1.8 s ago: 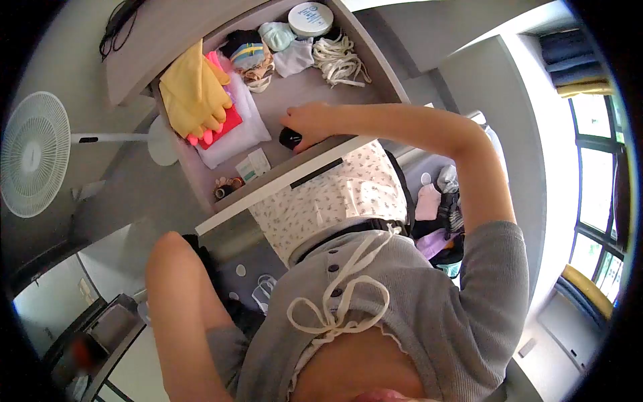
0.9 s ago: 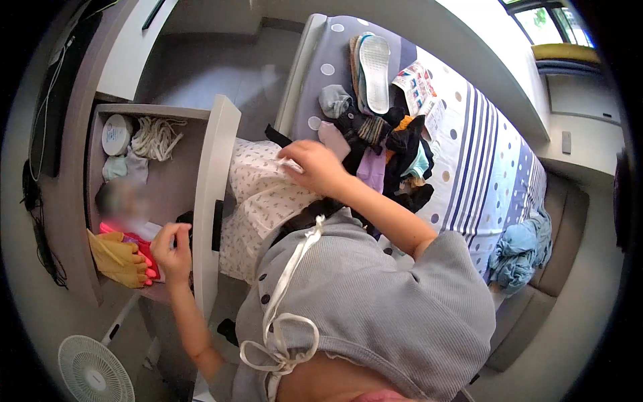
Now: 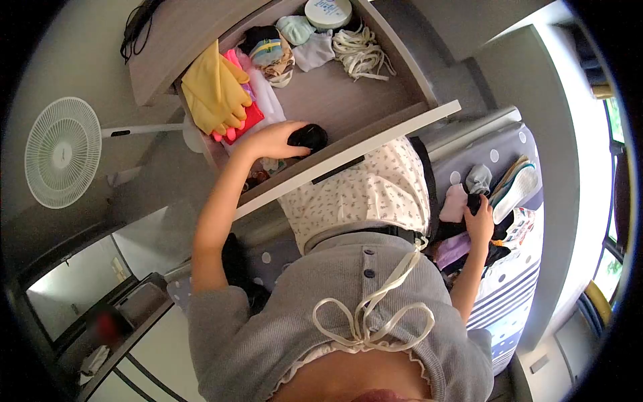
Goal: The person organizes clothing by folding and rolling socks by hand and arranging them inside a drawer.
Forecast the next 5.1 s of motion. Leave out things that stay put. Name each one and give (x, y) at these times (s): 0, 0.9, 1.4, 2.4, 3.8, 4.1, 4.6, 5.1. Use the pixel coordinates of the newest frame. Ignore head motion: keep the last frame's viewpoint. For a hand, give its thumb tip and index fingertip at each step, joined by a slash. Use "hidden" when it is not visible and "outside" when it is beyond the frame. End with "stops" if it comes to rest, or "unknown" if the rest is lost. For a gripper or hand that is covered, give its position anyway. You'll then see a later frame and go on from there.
small black computer mouse: (308, 138) (211, 29) outside (197, 4) stops
black striped knit gloves: (474, 204) (475, 202) (476, 206) (496, 210) (376, 156) (377, 168) (381, 173) (381, 178)
left hand: (305, 151)/(310, 126) (222, 47)/(212, 19) (206, 1)/outside (424, 112)/(439, 103) (362, 153)/(366, 129) (359, 163)/(365, 139) (363, 169)/(364, 147) (367, 174)/(364, 150)
right hand: (467, 208)/(483, 195) (467, 209)/(483, 195) (468, 212)/(484, 196) (496, 217)/(502, 213) (464, 236)/(470, 230) (487, 271)/(493, 264) (458, 291)/(458, 294) (473, 287)/(470, 288)

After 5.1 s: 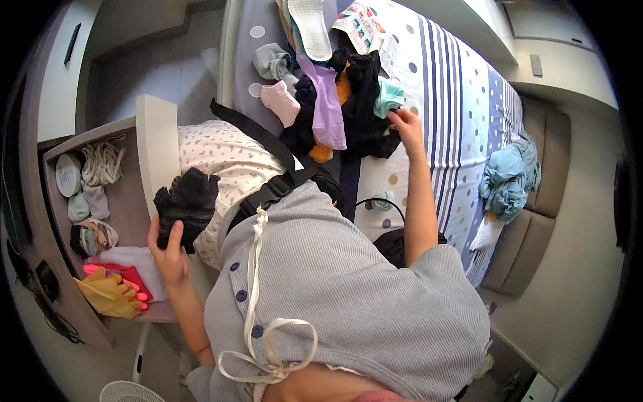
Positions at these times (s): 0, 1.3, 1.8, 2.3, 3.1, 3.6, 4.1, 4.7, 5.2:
black striped knit gloves: (187, 206) (144, 198) (88, 225) (93, 225) (104, 233) (110, 232) (112, 232) (110, 252) (104, 271)
left hand: (175, 223)/(161, 211) (171, 227)/(162, 212) (121, 272)/(97, 234) (120, 246)/(85, 247) (113, 264)/(97, 257) (114, 265)/(114, 255) (129, 258)/(122, 250) (123, 289)/(114, 297) (121, 293)/(113, 301)
right hand: (390, 114)/(391, 117) (145, 195)/(127, 169) (149, 272)/(94, 192) (111, 221)/(101, 202) (142, 218)/(120, 207) (133, 205)/(115, 205) (131, 204)/(114, 207) (141, 217)/(125, 215) (135, 263)/(122, 250)

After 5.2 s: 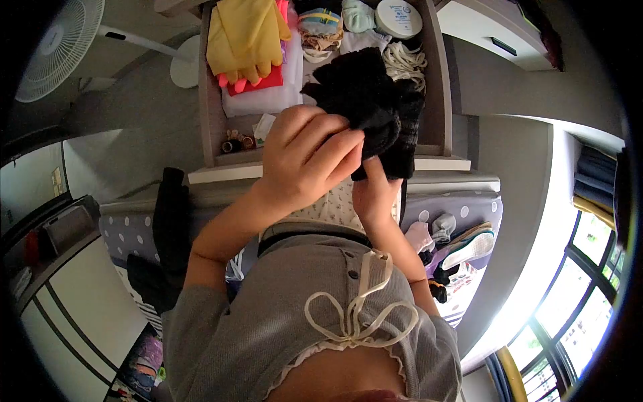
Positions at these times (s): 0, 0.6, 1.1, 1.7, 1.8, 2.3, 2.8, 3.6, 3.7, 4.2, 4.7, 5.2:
black striped knit gloves: (368, 109) (348, 109) (359, 115) (363, 122) (363, 122) (353, 124) (349, 137) (358, 106) (357, 95) (343, 77) (341, 81) (339, 85)
left hand: (349, 140)/(352, 131) (335, 140)/(326, 129) (317, 131)/(314, 122) (326, 132)/(324, 80) (334, 141)/(331, 84) (332, 129)/(320, 107) (330, 143)/(315, 108) (340, 109)/(327, 80) (337, 98)/(326, 76) (326, 90)/(307, 52) (325, 111)/(339, 76) (343, 107)/(368, 79)
right hand: (361, 154)/(370, 132) (350, 145)/(361, 122) (360, 152)/(363, 130) (375, 156)/(380, 130) (374, 157)/(378, 131) (365, 158)/(372, 133) (367, 170)/(371, 133) (377, 114)/(385, 90) (375, 102)/(379, 78) (358, 67)/(363, 49) (363, 66)/(363, 53) (448, 192)/(447, 184)

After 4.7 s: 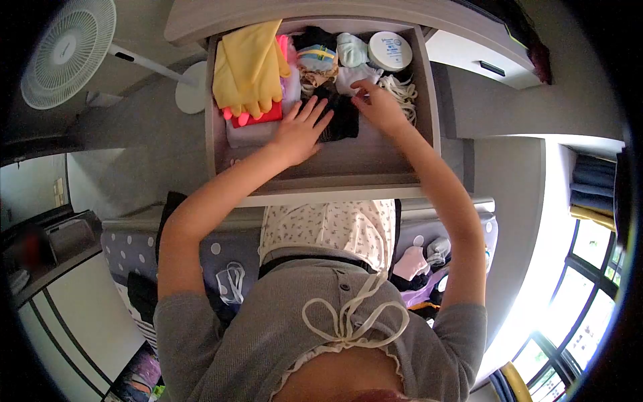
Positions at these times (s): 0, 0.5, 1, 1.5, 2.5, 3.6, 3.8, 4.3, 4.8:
mint green socks: hidden (415, 332) (415, 332) (407, 327) (408, 195) (381, 168) (356, 149) (352, 142) (355, 148)
pink socks marked 1997: hidden hidden hidden (397, 331) (397, 331) (397, 331) (397, 331) (398, 330) (417, 342)
left hand: (321, 144)/(334, 111) (338, 140)/(360, 113) (342, 140)/(363, 117) (343, 143)/(363, 120) (405, 210)/(409, 190) (374, 169)/(378, 164) (369, 170)/(365, 151) (368, 170)/(365, 143) (375, 177)/(374, 143)
right hand: (356, 100)/(356, 88) (437, 216)/(435, 209) (437, 311)/(440, 307) (414, 326)/(413, 326) (431, 207)/(434, 196) (379, 229)/(385, 203) (415, 272)/(418, 263) (402, 327)/(399, 332) (418, 346)/(421, 340)

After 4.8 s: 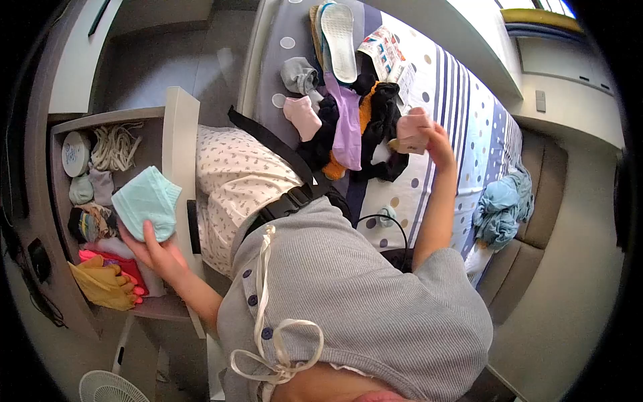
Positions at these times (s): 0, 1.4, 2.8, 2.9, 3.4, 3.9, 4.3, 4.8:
mint green socks: (147, 203) (158, 229) stops
pink socks marked 1997: (413, 132) (103, 157) (139, 185) stops
tan sheer sock: (395, 145) (113, 207) (124, 261) (125, 260) (123, 227) (98, 186) (81, 231) hidden
stack of blue-striped and black socks: (79, 224) (79, 224) (79, 224) (79, 224) (86, 228) (89, 246) (81, 266) (77, 245)
left hand: (144, 223)/(122, 216) (132, 241)/(138, 237) (120, 266)/(118, 255) (122, 261)/(118, 255) (82, 244)/(74, 227) (84, 253)/(77, 238) (77, 272)/(72, 263) (83, 236)/(82, 235)
right hand: (423, 127)/(418, 119) (91, 141)/(83, 144) (109, 238)/(111, 255) (118, 249)/(116, 256) (107, 216)/(108, 224) (89, 190)/(92, 190) (78, 231)/(71, 223) (89, 220)/(75, 219)

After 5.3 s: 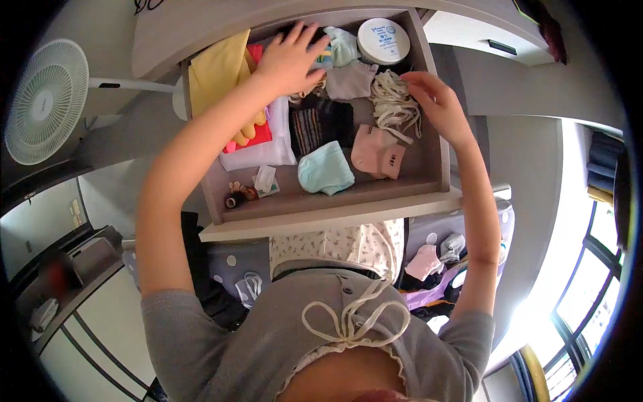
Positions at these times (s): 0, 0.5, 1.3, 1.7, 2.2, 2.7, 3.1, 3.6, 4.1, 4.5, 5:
mint green socks: (325, 169) (325, 169) (325, 169) (325, 169) (332, 165) (336, 168) (339, 143) (347, 144) (340, 152) (355, 158) (401, 162)
pink socks marked 1997: (378, 152) (378, 152) (376, 152) (380, 162) (393, 125) (397, 108) (371, 147) (381, 159) (319, 179) (353, 193) (410, 130)
stack of blue-striped and black socks: (318, 50) (300, 51) stops
left hand: (316, 62)/(326, 37) (295, 60)/(311, 38) (373, 158)/(375, 141) (372, 154)/(378, 132) (325, 163)/(324, 147) (324, 166)/(328, 153) (334, 142)/(336, 121) (340, 140)/(334, 118) (328, 151)/(321, 140) (337, 167)/(337, 153) (328, 150)/(345, 110)
right hand: (412, 87)/(404, 77) (400, 120)/(397, 116) (388, 154)/(386, 127) (387, 166)/(378, 146) (397, 135)/(388, 108) (397, 117)/(394, 101) (353, 140)/(343, 122) (363, 120)/(344, 129) (349, 159)/(342, 136) (363, 163)/(362, 131) (411, 161)/(395, 131)

